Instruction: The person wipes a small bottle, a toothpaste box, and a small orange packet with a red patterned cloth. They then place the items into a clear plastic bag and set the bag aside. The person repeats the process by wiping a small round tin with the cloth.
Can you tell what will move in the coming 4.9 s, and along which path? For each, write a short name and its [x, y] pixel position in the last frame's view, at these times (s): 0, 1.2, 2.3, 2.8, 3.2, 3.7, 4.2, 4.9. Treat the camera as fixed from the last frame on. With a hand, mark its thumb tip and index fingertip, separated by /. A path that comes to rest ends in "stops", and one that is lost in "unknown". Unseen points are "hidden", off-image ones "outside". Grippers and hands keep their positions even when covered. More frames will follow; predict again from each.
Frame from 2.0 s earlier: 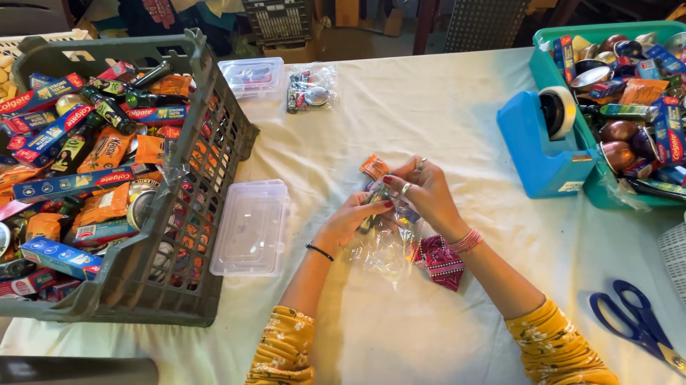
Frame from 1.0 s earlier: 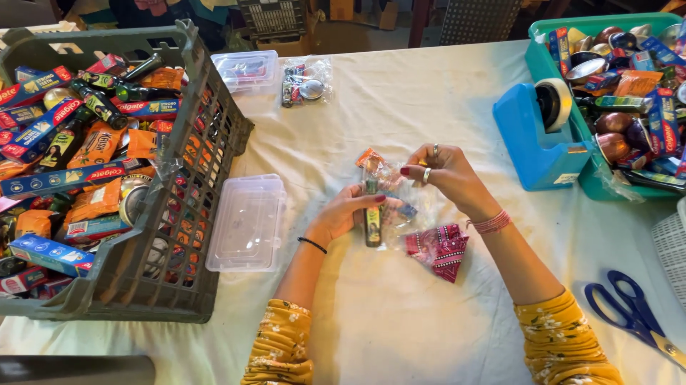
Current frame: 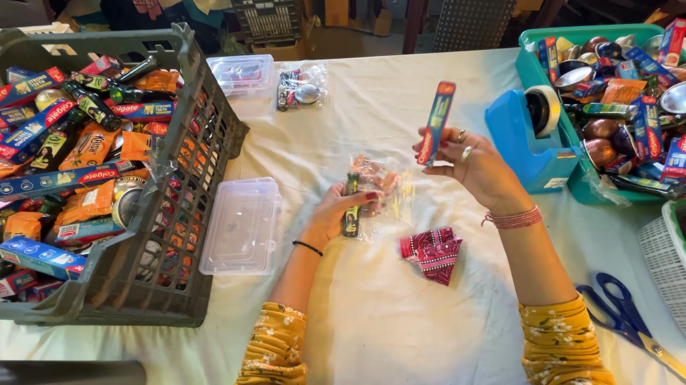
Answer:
clear plastic bag: [382, 201] [384, 213] [386, 219] [383, 212] [379, 199] [381, 206] [381, 210] [369, 195]
Colgate toothpaste box: [435, 124] [413, 146] [391, 184] [368, 217] [366, 210] [366, 217] [369, 217] [360, 204]
small orange packet: [372, 172] [372, 172] [372, 172] [372, 172] [362, 166] [430, 148] [413, 161] [385, 202]
left hand: [368, 192]/[374, 185] [379, 199]/[387, 188] [384, 201]/[387, 191] [370, 189]/[375, 185] [361, 182]/[368, 166] [373, 192]/[381, 175] [377, 194]/[385, 175] [362, 181]/[362, 160]
right hand: [439, 149]/[424, 142] [416, 164]/[438, 109] [395, 176]/[408, 153] [396, 170]/[385, 171] [383, 202]/[382, 171] [458, 133]/[448, 132] [423, 157]/[427, 133] [402, 171]/[394, 154]

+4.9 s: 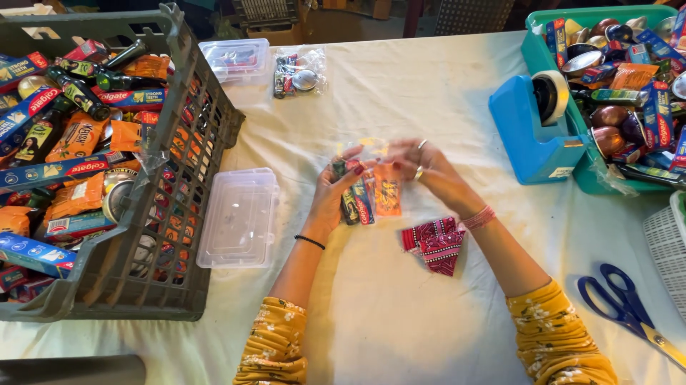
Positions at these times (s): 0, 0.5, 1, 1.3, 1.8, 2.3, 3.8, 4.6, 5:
clear plastic bag: [370, 186] [380, 172] [373, 174] [375, 173] [365, 175] [364, 175] [356, 93] [344, 74] [344, 74]
small dark green bottle: [346, 198] [355, 183] [350, 185] [348, 184] [340, 184] [340, 186] [341, 100] [324, 78] [324, 78]
Colgate toothpaste box: [361, 196] [369, 178] [363, 179] [361, 179] [352, 178] [353, 180] [351, 95] [335, 76] [335, 76]
small orange packet: [387, 194] [398, 174] [390, 178] [390, 178] [377, 176] [375, 177] [365, 97] [351, 83] [351, 83]
left hand: [362, 171]/[362, 150] [348, 155]/[363, 141] [347, 158]/[364, 152] [339, 154]/[357, 149] [317, 149]/[340, 139] [312, 145]/[339, 136] [338, 160]/[336, 151] [347, 158]/[342, 146] [351, 161]/[340, 150]
right hand: [404, 161]/[396, 143] [408, 149]/[403, 151] [403, 163]/[390, 156] [403, 163]/[391, 163] [404, 170]/[393, 158] [395, 177]/[392, 173] [365, 125]/[354, 100] [365, 104]/[386, 57] [420, 146]/[425, 123]

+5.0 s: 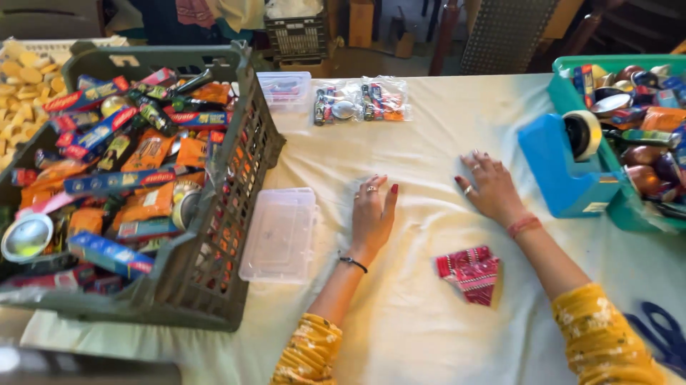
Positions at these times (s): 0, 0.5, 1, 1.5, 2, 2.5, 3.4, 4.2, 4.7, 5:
small dark green bottle: [196, 105] [196, 105] [196, 105] hidden hidden hidden hidden [456, 268] [436, 285] [420, 281]
Colgate toothpaste box: [198, 119] [198, 119] [198, 119] [198, 119] [198, 119] [223, 121] [275, 127] [440, 227] [409, 210] [380, 208]
left hand: [394, 189]/[383, 178] [418, 184]/[421, 158] [174, 93]/[141, 65] [187, 88]/[190, 79] [151, 50]/[132, 57] [216, 145]/[217, 118] [293, 97]/[285, 81] [437, 240]/[426, 202] [422, 252]/[424, 244] [394, 248]/[399, 227]
right hand: [459, 180]/[465, 158] [472, 202]/[478, 185] [470, 204]/[475, 186] [472, 205]/[476, 187] [472, 203]/[475, 185] [472, 204]/[476, 188] [466, 204]/[472, 187] [496, 189]/[506, 173] [631, 185]/[639, 181] [629, 201]/[638, 182]

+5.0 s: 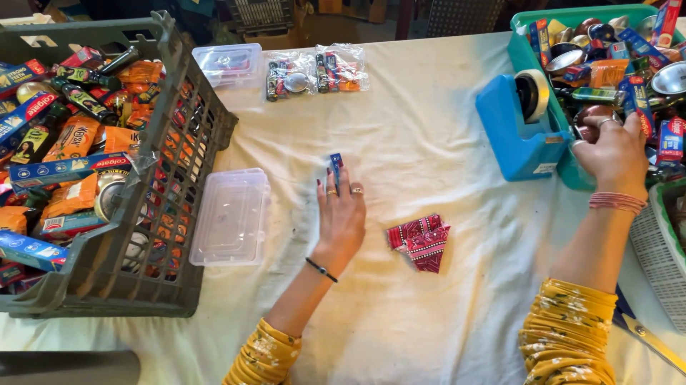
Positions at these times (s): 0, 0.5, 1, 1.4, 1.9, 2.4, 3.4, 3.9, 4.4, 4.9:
red patterned cloth: [420, 242] [420, 242] [420, 242] [417, 245] [405, 151] [351, 176] [363, 173] [357, 180] stops
small dark green bottle: [351, 226] [310, 213] stops
left hand: [357, 211]/[360, 190] [389, 205]/[372, 169] [372, 200]/[355, 166] [375, 205]/[366, 173] [376, 205]/[363, 168] [367, 198]/[330, 154] [372, 194]/[335, 153] [373, 197]/[335, 152] [370, 198]/[330, 152] [369, 193]/[328, 154]
right hand: [582, 140]/[590, 121] [581, 122]/[599, 104] [373, 182]/[369, 170] [413, 231]/[411, 212] [415, 175]/[417, 168] [370, 202]/[359, 190] [379, 201]/[363, 180] [373, 210]/[357, 195] [367, 202]/[357, 179] [380, 205]/[364, 173]

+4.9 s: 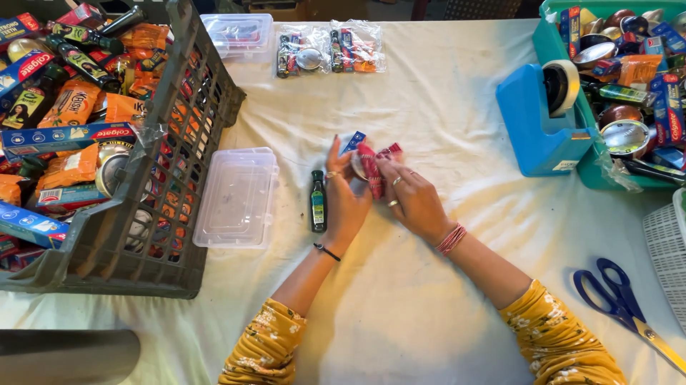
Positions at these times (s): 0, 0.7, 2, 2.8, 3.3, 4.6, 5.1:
red patterned cloth: [373, 168] [375, 162] [376, 169] [375, 168] [395, 171] [408, 171] [408, 174]
small round copper tin: [361, 168] hidden hidden [370, 186] [377, 172] [396, 181] [394, 185]
left hand: [379, 183]/[340, 140] [384, 187]/[361, 146] [386, 186]/[351, 139] [386, 187]/[358, 141] [390, 186]/[364, 143] unknown
right hand: [390, 197]/[376, 163] [384, 191]/[372, 166] [391, 180]/[379, 157] [391, 177]/[384, 158] [399, 170]/[394, 158] [407, 164]/[398, 164] [405, 167]/[397, 166]

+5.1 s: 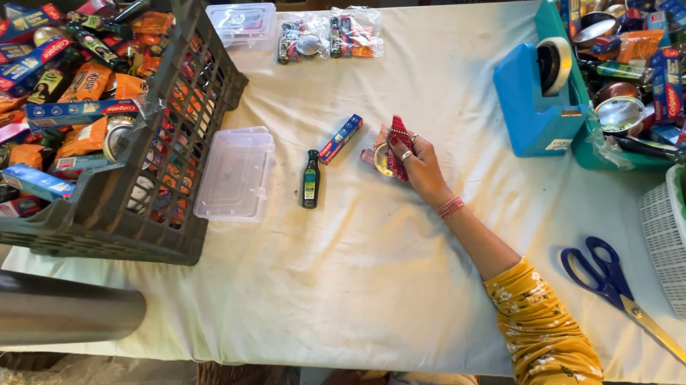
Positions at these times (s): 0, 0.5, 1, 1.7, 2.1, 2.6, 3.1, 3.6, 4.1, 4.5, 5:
red patterned cloth: [397, 148] [399, 147] [397, 137] [365, 134] [362, 129] [374, 135] [378, 143] [381, 144] [388, 128] [369, 118] [367, 133]
small round copper tin: [385, 159] [388, 158] [386, 152] hidden hidden [368, 142] [368, 144] [368, 137] [386, 142] [370, 138] hidden
right hand: [395, 142]/[388, 141] [399, 142]/[392, 139] [394, 138]/[389, 132] [376, 154]/[369, 130] [367, 157]/[359, 135] [384, 142]/[380, 122] [386, 141]/[382, 127] [388, 141]/[384, 132] [401, 137]/[392, 134] [388, 145]/[376, 122] [381, 164]/[362, 140]

